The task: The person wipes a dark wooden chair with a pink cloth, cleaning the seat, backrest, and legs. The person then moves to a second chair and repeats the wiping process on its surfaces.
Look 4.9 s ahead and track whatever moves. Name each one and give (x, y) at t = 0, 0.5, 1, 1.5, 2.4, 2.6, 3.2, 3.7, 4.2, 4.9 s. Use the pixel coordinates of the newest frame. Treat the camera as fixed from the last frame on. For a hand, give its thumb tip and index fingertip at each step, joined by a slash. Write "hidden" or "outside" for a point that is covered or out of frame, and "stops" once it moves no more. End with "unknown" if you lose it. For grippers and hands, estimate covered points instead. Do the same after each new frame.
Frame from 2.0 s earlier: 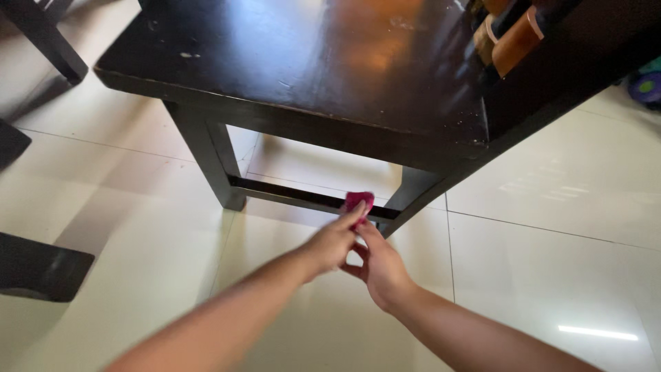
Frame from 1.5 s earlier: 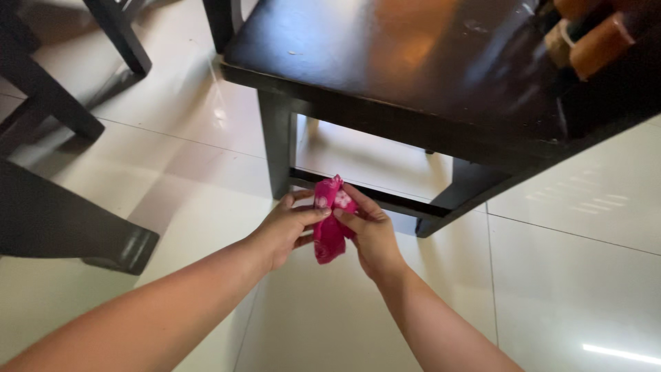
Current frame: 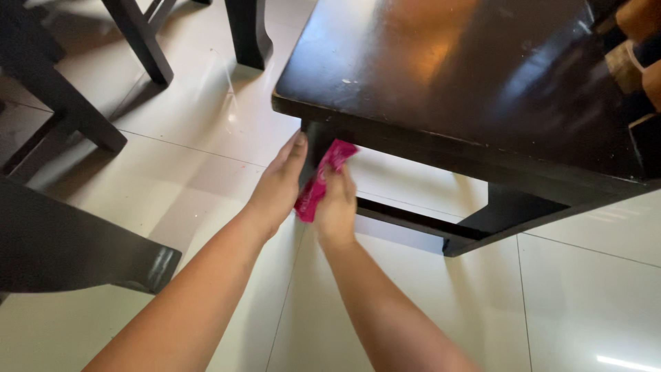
pink floral cloth: (323, 180) (324, 244) (304, 238) (310, 245) (442, 74) (425, 96) (463, 30) (452, 103) (524, 120) (508, 71)
left hand: (298, 140)/(303, 132) (324, 167)/(295, 130) (322, 177)/(294, 136) (316, 179)/(299, 144) (325, 61)/outside (329, 70)/(321, 22) (371, 41)/outside (364, 50)/outside (353, 63)/outside (359, 46)/outside
right hand: (331, 176)/(321, 168) (338, 224)/(322, 221) (313, 217)/(304, 216) (323, 228)/(312, 228) (504, 7)/outside (450, 47)/outside (411, 26)/outside (404, 104)/(408, 57) (483, 113)/(493, 62) (453, 61)/(478, 19)

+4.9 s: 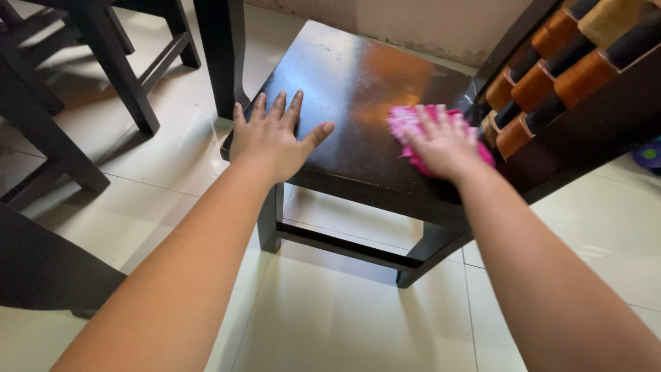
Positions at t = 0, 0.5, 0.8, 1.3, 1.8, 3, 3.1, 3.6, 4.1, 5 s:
pink floral cloth: (436, 137) (349, 153) (417, 139) (425, 136) (336, 166) (327, 59) (311, 66) (363, 131) (341, 140) (376, 166)
left hand: (332, 129)/(298, 89) (334, 132)/(297, 89) (329, 142)/(301, 100) (335, 132)/(301, 90) (282, 74)/(278, 56) (355, 109)/(313, 57) (353, 109)/(310, 51) (341, 103)/(306, 45) (351, 112)/(331, 55) (421, 140)/(402, 118)
right hand: (398, 132)/(414, 103) (315, 163)/(316, 128) (380, 139)/(392, 108) (390, 133)/(402, 106) (315, 180)/(312, 142) (305, 72)/(311, 46) (282, 85)/(279, 55) (339, 143)/(340, 111) (301, 152)/(300, 115) (420, 136)/(413, 108)

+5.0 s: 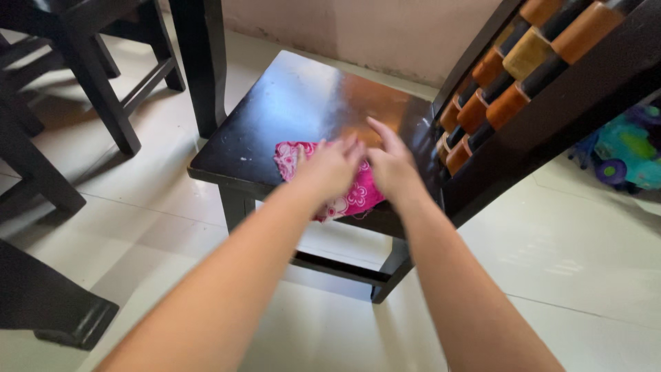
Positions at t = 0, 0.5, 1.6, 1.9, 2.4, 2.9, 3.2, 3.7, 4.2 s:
pink floral cloth: (330, 181) (297, 160) (241, 139) (350, 171) (362, 170) (397, 122) (360, 124) (376, 88) (323, 80)
left hand: (368, 154)/(355, 134) (341, 168)/(335, 134) (272, 139)/(253, 109) (389, 184)/(376, 148) (313, 141)/(297, 111) (315, 141)/(299, 112) (320, 140)/(297, 108) (324, 134)/(303, 101) (329, 131)/(302, 95)
right hand: (372, 151)/(365, 124) (390, 151)/(394, 140) (389, 152)/(397, 140) (394, 149)/(400, 138) (363, 173)/(361, 146) (376, 133)/(382, 110) (350, 142)/(345, 117) (357, 89)/(361, 73) (303, 86)/(309, 65)

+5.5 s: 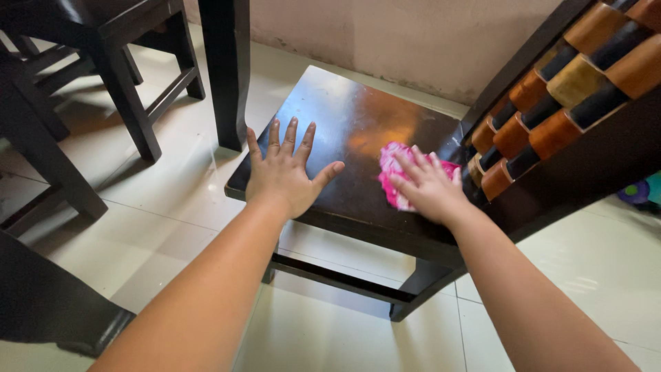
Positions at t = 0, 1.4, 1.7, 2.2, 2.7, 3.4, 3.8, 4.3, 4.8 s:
pink floral cloth: (413, 176) (403, 175) (338, 170) (430, 144) (315, 111) (406, 107) (298, 138) (428, 204) (419, 223)
left hand: (340, 167)/(310, 122) (338, 157)/(308, 121) (342, 160)/(310, 111) (343, 159)/(315, 109) (352, 163)/(316, 100) (358, 161)/(325, 103) (350, 171)/(321, 111) (338, 189)/(306, 145) (450, 263)/(434, 201)
right hand: (387, 180)/(394, 151) (374, 180)/(389, 147) (305, 196)/(307, 151) (408, 139)/(425, 122) (305, 139)/(292, 114) (380, 102)/(402, 92) (289, 181)/(280, 138) (402, 209)/(421, 177) (603, 250)/(633, 221)

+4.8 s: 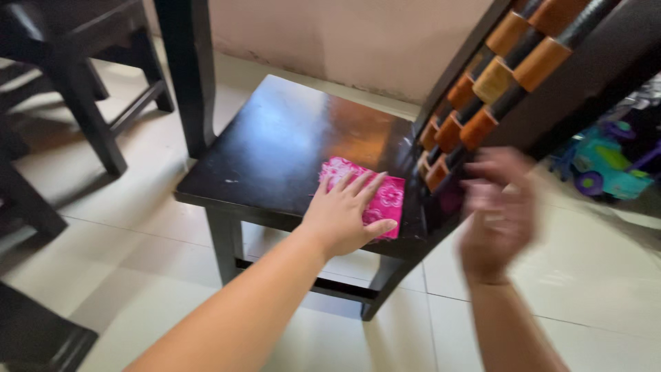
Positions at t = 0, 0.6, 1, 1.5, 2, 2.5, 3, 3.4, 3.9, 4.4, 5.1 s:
pink floral cloth: (364, 196) (411, 156) (425, 175) (445, 161) (409, 141) (348, 177) (314, 169) (397, 196) (263, 156) (405, 206) (260, 149)
left hand: (389, 226)/(376, 179) (423, 155)/(422, 158) (447, 184)/(440, 175) (448, 164)/(448, 150) (412, 163)/(423, 139) (387, 188)/(382, 162) (349, 178)/(340, 151) (437, 223)/(438, 190) (295, 156)/(290, 131) (439, 230)/(441, 203) (290, 152)/(288, 129)
right hand: (484, 193)/(496, 167) (513, 137)/(540, 119) (514, 137)/(545, 115) (506, 133)/(534, 116) (509, 128)/(533, 116) (511, 132)/(539, 116) (517, 135)/(551, 116) (515, 134)/(543, 118) stops

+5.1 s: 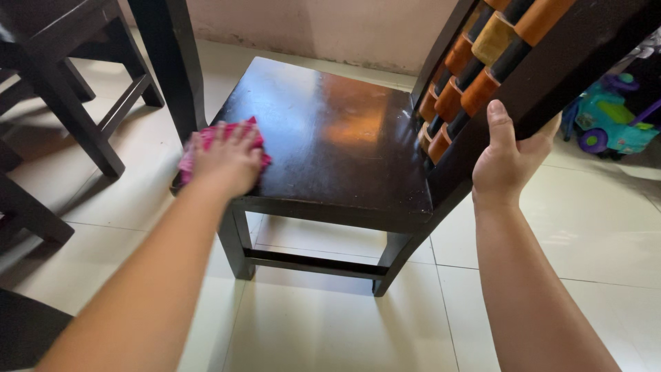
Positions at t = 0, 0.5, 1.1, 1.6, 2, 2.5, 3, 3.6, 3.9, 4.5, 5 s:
pink floral cloth: (225, 151) (332, 186) (287, 163) (255, 157) (296, 168) (281, 165) (310, 175) (342, 111) (298, 124) (332, 224) (588, 164)
left hand: (257, 151)/(254, 125) (360, 201)/(367, 173) (319, 186)/(317, 178) (302, 165)/(287, 136) (331, 175)/(332, 152) (332, 178)/(318, 144) (273, 128)/(264, 113) (299, 163)/(272, 132) (320, 157)/(282, 118) (288, 223)/(269, 184) (223, 254)/(233, 226)
right hand: (497, 109)/(527, 89) (490, 107)/(520, 82) (486, 108)/(515, 86) (485, 112)/(510, 92) (483, 113)/(514, 91) (487, 120)/(525, 94) (284, 175)/(292, 143) (323, 120)/(328, 98) (289, 141)/(277, 112) (322, 228)/(318, 207) outside/(612, 172)

